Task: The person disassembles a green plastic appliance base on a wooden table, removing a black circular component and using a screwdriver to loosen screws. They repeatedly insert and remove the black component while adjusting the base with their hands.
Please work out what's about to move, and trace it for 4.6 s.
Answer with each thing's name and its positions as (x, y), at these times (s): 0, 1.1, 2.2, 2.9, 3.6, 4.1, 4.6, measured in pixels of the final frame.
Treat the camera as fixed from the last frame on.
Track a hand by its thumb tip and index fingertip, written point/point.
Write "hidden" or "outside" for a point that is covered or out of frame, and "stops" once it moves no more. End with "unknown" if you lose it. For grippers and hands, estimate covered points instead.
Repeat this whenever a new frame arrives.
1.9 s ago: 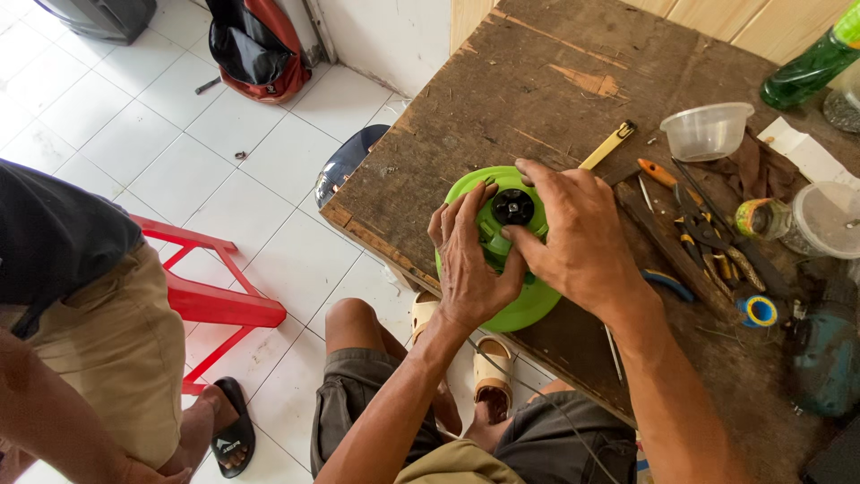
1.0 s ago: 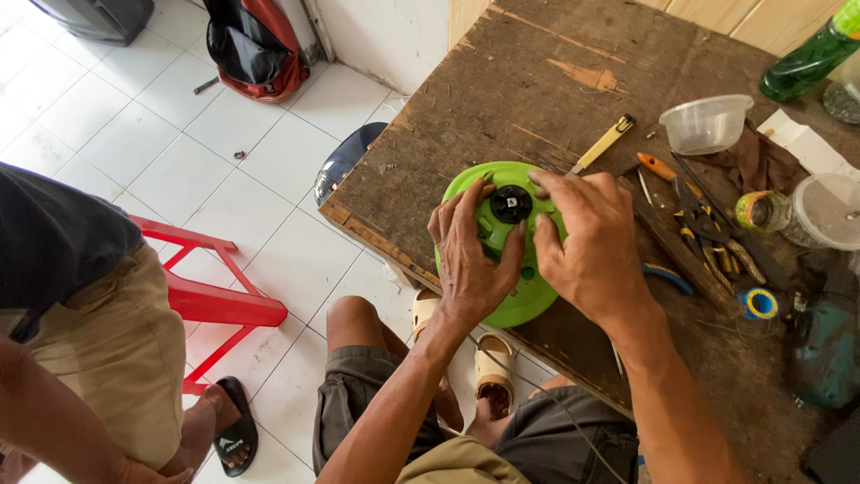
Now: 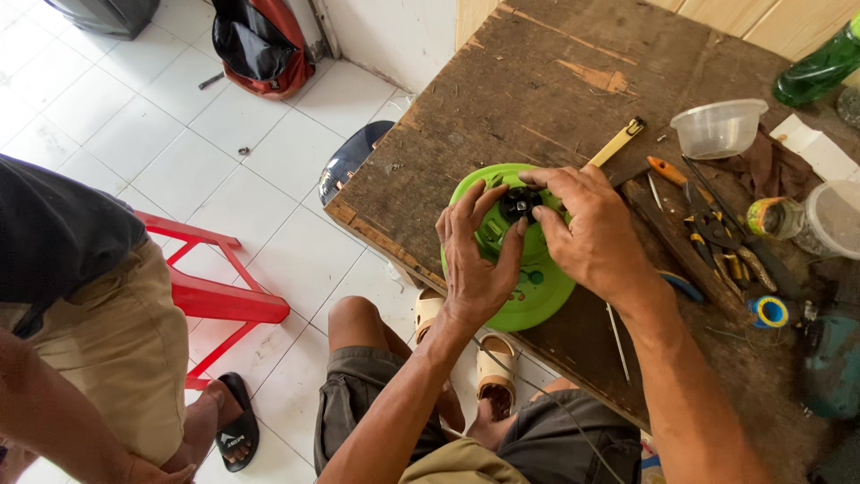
black round blender coupler: (520, 204) (520, 206) (521, 206) (521, 205) (551, 186) (599, 293) (591, 295)
left hand: (522, 226)/(482, 183) (530, 230)/(497, 175) (511, 228)/(483, 185) (511, 227)/(488, 183) (510, 229)/(487, 185) (541, 210)/(534, 201) (527, 217)/(530, 217)
right hand: (532, 206)/(519, 173) (537, 213)/(528, 187) (515, 222)/(530, 185) (514, 220)/(528, 187) (542, 196)/(573, 165) (587, 291)/(597, 280) (581, 291)/(597, 280)

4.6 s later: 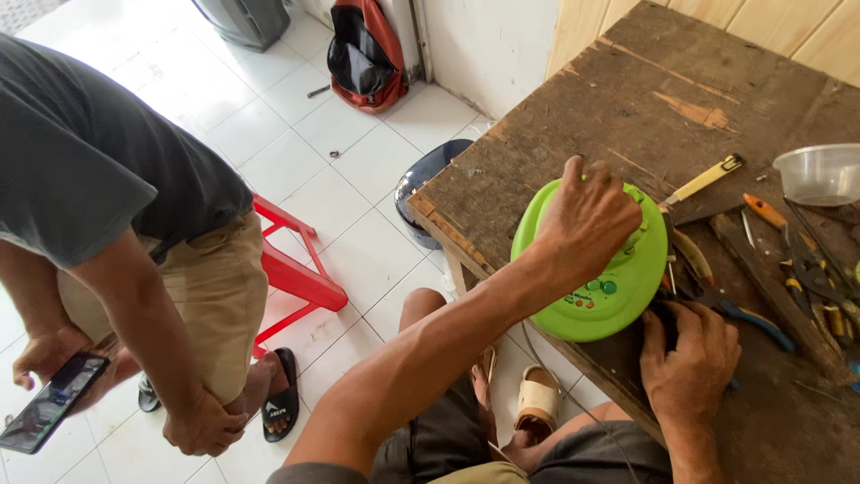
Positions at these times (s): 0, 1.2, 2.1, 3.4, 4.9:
black round blender coupler: (661, 320) (677, 318) (605, 215) stops
left hand: (604, 227)/(607, 227) (612, 256)/(597, 218) (598, 264)/(585, 197) (598, 245)/(583, 195) (596, 245)/(586, 195)
right hand: (650, 314)/(669, 306) (658, 307)/(680, 307) (600, 225)/(618, 214) (601, 225)/(611, 212) (593, 222)/(609, 206)

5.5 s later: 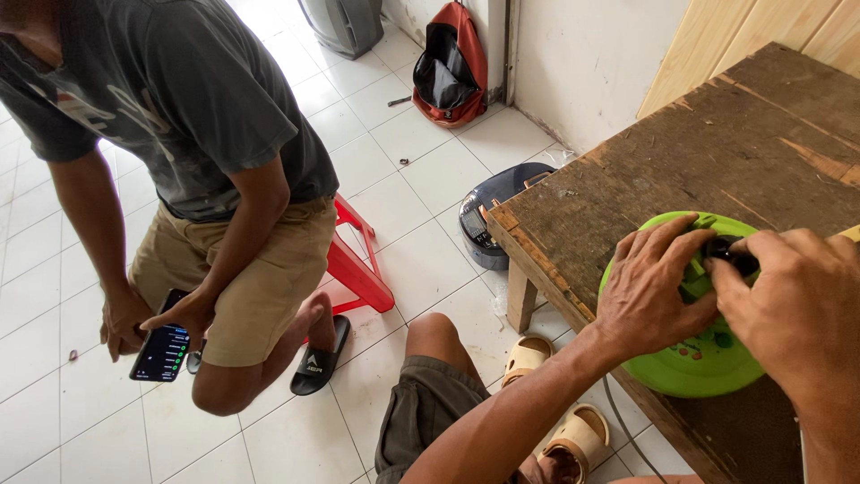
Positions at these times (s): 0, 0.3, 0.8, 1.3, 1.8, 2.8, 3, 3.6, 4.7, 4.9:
black round blender coupler: (730, 255) (731, 256) (733, 256) (737, 254) (745, 247) (763, 403) (795, 400) (743, 250) (738, 254) (733, 253)
left hand: (720, 294)/(710, 232) (721, 294)/(709, 231) (725, 290)/(713, 233) (724, 287)/(717, 233) (730, 287)/(721, 233) (731, 339)/(691, 228) (685, 299)/(642, 223) (728, 294)/(720, 254) (732, 296)/(724, 231) (726, 294)/(722, 230)
right hand: (716, 265)/(739, 254) (716, 262)/(741, 254) (727, 274)/(737, 258) (726, 271)/(736, 255) (730, 262)/(749, 245) (747, 401)/(769, 391) (776, 397)/(795, 388) (717, 255)/(746, 245) (727, 265)/(745, 254) (721, 266)/(743, 252)

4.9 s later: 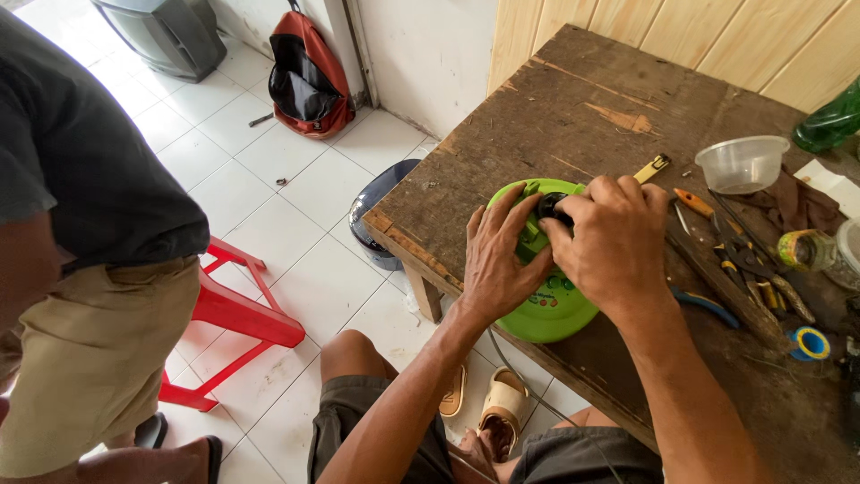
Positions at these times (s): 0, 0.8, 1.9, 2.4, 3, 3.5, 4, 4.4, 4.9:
left hand: (558, 248)/(541, 194) (566, 234)/(548, 192) (566, 229)/(547, 190) (567, 229)/(538, 195) (563, 231)/(535, 200) (565, 234)/(537, 199) stops
right hand: (549, 225)/(562, 209) (576, 215)/(560, 202) (573, 236)/(556, 207) (579, 234)/(558, 209) (587, 228)/(557, 207) (584, 230)/(557, 208) (582, 230)/(557, 207) stops

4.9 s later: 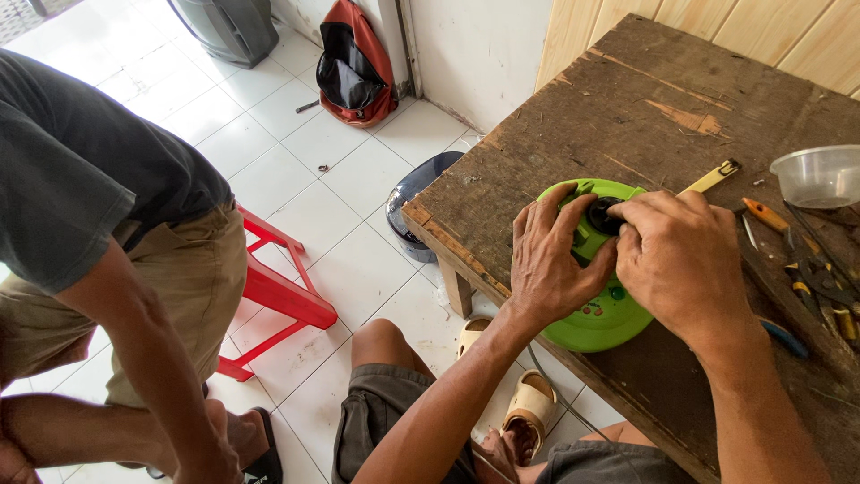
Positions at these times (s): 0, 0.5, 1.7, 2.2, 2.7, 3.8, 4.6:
right hand: (630, 233)/(610, 210) (627, 232)/(609, 210) outside unknown

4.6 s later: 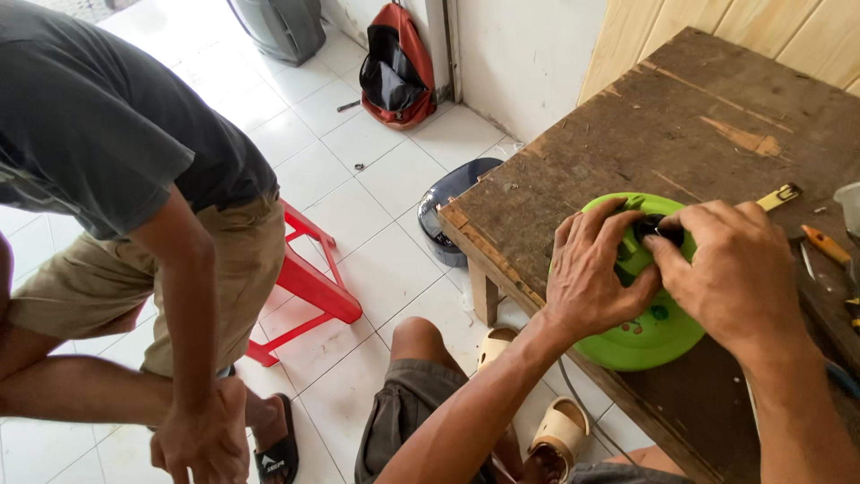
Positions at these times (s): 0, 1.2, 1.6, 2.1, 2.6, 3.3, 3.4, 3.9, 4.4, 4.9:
black round blender coupler: (657, 231) (657, 230) (658, 230) (659, 226) (660, 227) (660, 227) (660, 228) (668, 222) (690, 222) (753, 294)
left hand: (655, 265)/(641, 209) (654, 266)/(641, 209) (656, 268)/(641, 209) (655, 266)/(642, 210) (656, 266)/(640, 210) (651, 258)/(643, 210) (651, 258)/(644, 209) (651, 262)/(639, 210) (661, 258)/(659, 218) (670, 235)/(649, 246)
right hand: (654, 237)/(673, 224) (640, 241)/(668, 200) (649, 243)/(649, 197) (638, 232)/(676, 205) (647, 239)/(667, 206) (649, 241)/(671, 205) (649, 238)/(668, 202) (636, 219)/(679, 215) (663, 216)/(700, 221) (759, 281)/(763, 283)

